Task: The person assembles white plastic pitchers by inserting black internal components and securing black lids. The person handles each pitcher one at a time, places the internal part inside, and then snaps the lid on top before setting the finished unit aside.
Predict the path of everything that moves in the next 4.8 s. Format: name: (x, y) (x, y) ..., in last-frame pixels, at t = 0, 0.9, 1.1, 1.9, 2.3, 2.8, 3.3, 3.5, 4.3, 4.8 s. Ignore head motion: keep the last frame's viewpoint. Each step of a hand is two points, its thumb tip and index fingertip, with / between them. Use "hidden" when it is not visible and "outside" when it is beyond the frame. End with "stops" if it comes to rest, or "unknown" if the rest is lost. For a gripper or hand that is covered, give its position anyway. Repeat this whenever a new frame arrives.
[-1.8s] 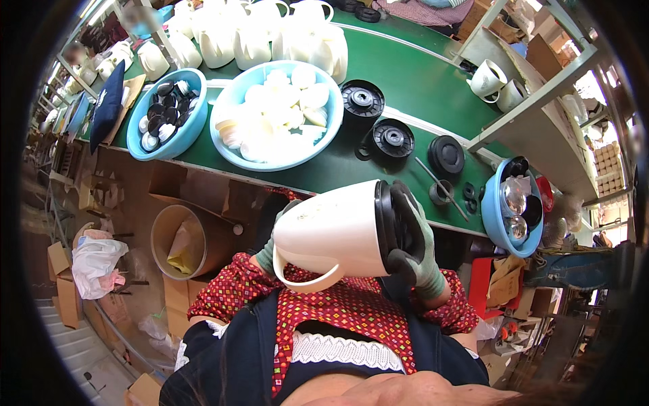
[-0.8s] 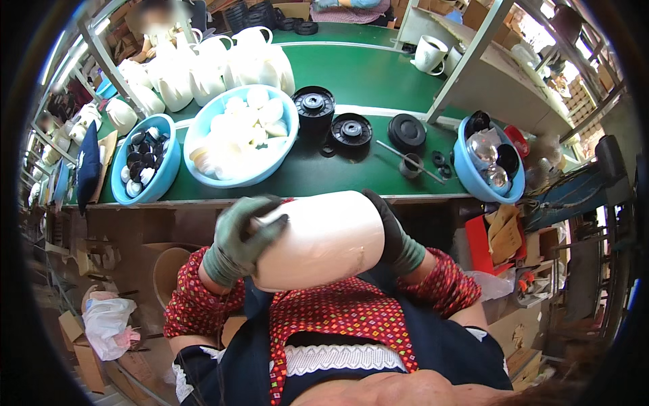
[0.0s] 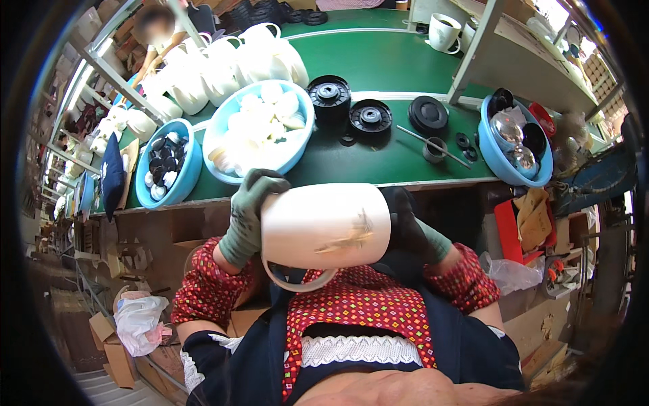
white plastic pitcher: (324, 225) (337, 214) (333, 206) (327, 206) (327, 207) (315, 207) (320, 206) (319, 207) (322, 222) (336, 214)
left hand: (286, 207)/(287, 191) (299, 192)/(294, 178) (307, 190)/(306, 168) (322, 241)/(332, 202) (327, 246)/(335, 206) (314, 224)/(290, 165) (320, 207)/(305, 178) (317, 205)/(306, 183) (309, 202)/(312, 185) (319, 193)/(318, 183)
right hand: (383, 203)/(352, 204) (362, 221)/(358, 201) (373, 202)/(372, 172) (346, 241)/(326, 204) (346, 236)/(325, 210) (351, 227)/(323, 196) (322, 246)/(314, 207) (321, 245)/(310, 209) (359, 193)/(352, 171) (354, 211)/(353, 170)

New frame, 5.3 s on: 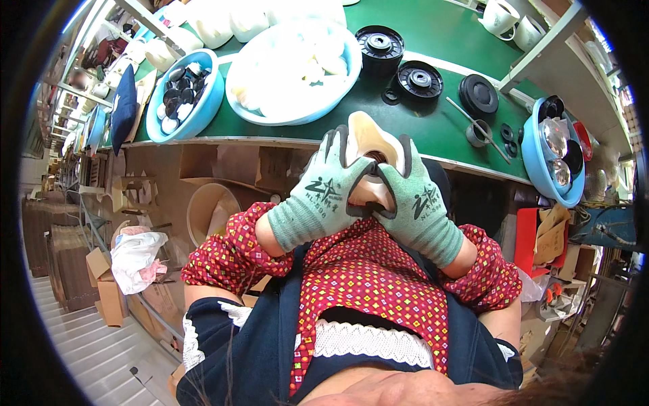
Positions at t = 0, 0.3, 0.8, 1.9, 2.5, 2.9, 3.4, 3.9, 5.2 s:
white plastic pitcher: (372, 164) (373, 162) (367, 164) (397, 206) (407, 201) (421, 204) (415, 208) (409, 198) (396, 216)
black round pitcher base: hidden hidden hidden (405, 163) (410, 164) (432, 169) (422, 181) (415, 169) (397, 186)
metal T-handle socket wrench: (479, 133) (479, 133) (479, 133) (479, 133) (454, 142) (420, 132) (420, 141) (422, 136) (406, 158)
left hand: (364, 209)/(377, 160) (368, 202)/(373, 161) (364, 206)/(349, 129) (398, 196)/(398, 150) (396, 181)/(386, 125) (425, 190)/(440, 146) (401, 152)/(399, 150) (377, 138)/(392, 135) (371, 149)/(374, 143)
right hand: (376, 205)/(379, 162) (375, 202)/(377, 162) (377, 204)/(383, 142) (430, 163)/(432, 154) (471, 138)/(466, 137) (413, 139)/(401, 142) (424, 154)/(417, 134) (436, 147)/(426, 132) (427, 168)/(422, 141)

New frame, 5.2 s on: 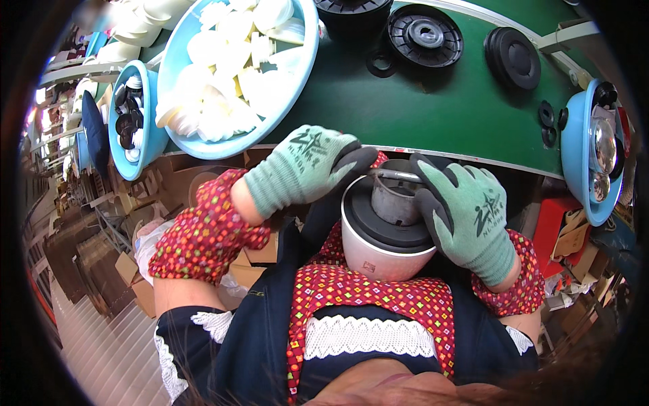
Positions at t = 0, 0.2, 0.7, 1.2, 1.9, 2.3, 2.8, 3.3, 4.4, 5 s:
white plastic pitcher: (383, 256) (382, 254) (397, 236) (392, 217) (383, 106) (368, 110) (361, 125) (363, 131) (365, 121) (385, 113)
black round pitcher base: (386, 218) (386, 215) (412, 185) (410, 165) hidden hidden hidden hidden hidden hidden
metal T-handle socket wrench: (398, 192) (399, 189) (523, 127) (518, 134) stops
left hand: (350, 166)/(356, 149) (353, 156)/(367, 137) (342, 196)/(340, 152) (364, 253)/(349, 188) (388, 152)/(323, 78) (369, 122)/(319, 63) (363, 89)/(345, 49) (367, 97)/(347, 87) (362, 155)/(367, 94) (382, 164)/(380, 84)
right hand: (428, 206)/(424, 161) (432, 212)/(430, 164) (511, 140)/(533, 123) (438, 217)/(453, 152) (391, 121)/(391, 90) (425, 79)/(424, 47) (374, 100)/(382, 66) (361, 97)/(364, 67) (396, 149)/(373, 108) (308, 20)/outside

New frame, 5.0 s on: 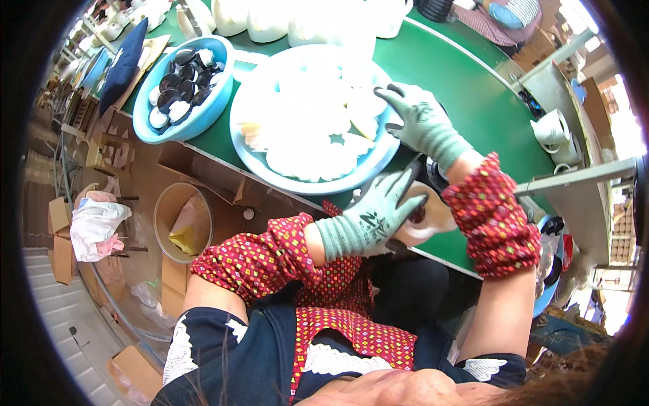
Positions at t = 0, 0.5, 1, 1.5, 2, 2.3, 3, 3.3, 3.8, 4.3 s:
white plastic pitcher: (421, 213) (418, 212) (423, 221) (413, 231) (414, 227) (416, 227) (418, 231) (404, 237) (399, 240) (393, 245)
white pitcher lid: hidden hidden (470, 227) (459, 264) (467, 256) (468, 255) (441, 236) (451, 236) (445, 245) (438, 238)
left hand: (397, 245)/(423, 195) (402, 243)/(411, 179) (406, 249)/(415, 189) (420, 270)/(439, 220) (421, 267)/(438, 217) (421, 267)/(438, 218) (424, 254)/(436, 215) (442, 282)/(444, 237) (424, 271)/(422, 241) (399, 283)/(402, 261)
right hand: (390, 127)/(383, 89) (359, 107)/(366, 79) (459, 244)/(477, 192) (451, 275)/(455, 236) (449, 272)/(469, 222) (452, 267)/(469, 219) (433, 250)/(448, 213) (447, 219)/(463, 202) (433, 233)/(446, 211) (414, 237)/(445, 203)

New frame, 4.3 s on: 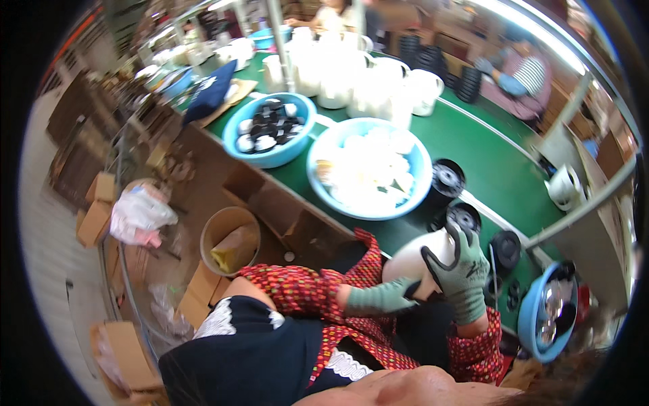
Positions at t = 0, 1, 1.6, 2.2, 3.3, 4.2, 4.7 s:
white plastic pitcher: (418, 264) (430, 132) (424, 125) stops
white pitcher lid: (449, 244) (422, 114) (425, 108) stops
white plastic pitcher: hidden (580, 224) (580, 224) (580, 224) (548, 181) (458, 284) (440, 306)
left hand: (419, 306)/(425, 291) (433, 120)/(437, 133) (408, 265)/(417, 262) (405, 266)/(404, 275) (423, 256)/(421, 264) (431, 278)/(441, 243) (419, 297)/(435, 271)
right hand: (434, 252)/(457, 226) (444, 277)/(453, 264) (535, 191)/(538, 189) (567, 220)/(578, 226) (548, 191)/(560, 183) (469, 323)/(474, 299) (424, 317)/(435, 290)

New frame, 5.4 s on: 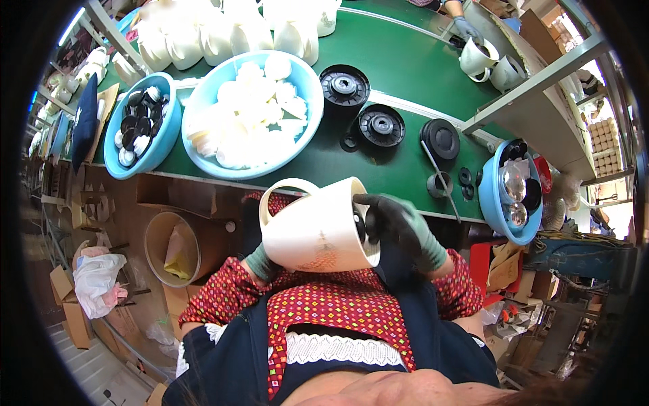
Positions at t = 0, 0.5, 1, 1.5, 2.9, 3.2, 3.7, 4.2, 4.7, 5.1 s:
white plastic pitcher: (319, 229) hidden hidden hidden (320, 261) (321, 260) (341, 261) (345, 272) (343, 272) (339, 291)
black round pitcher base: (381, 126) (385, 131) (357, 241) (372, 262) (369, 241) (373, 245) (391, 236) (398, 258) stops
right hand: (381, 202)/(365, 192) (401, 135)/(402, 140) (375, 230)/(367, 207) (403, 237)/(371, 218) (382, 256)/(378, 200) (382, 267)/(376, 207) (391, 237)/(377, 201) (406, 279)/(399, 209) (417, 269)/(401, 205) (403, 274)/(385, 222)

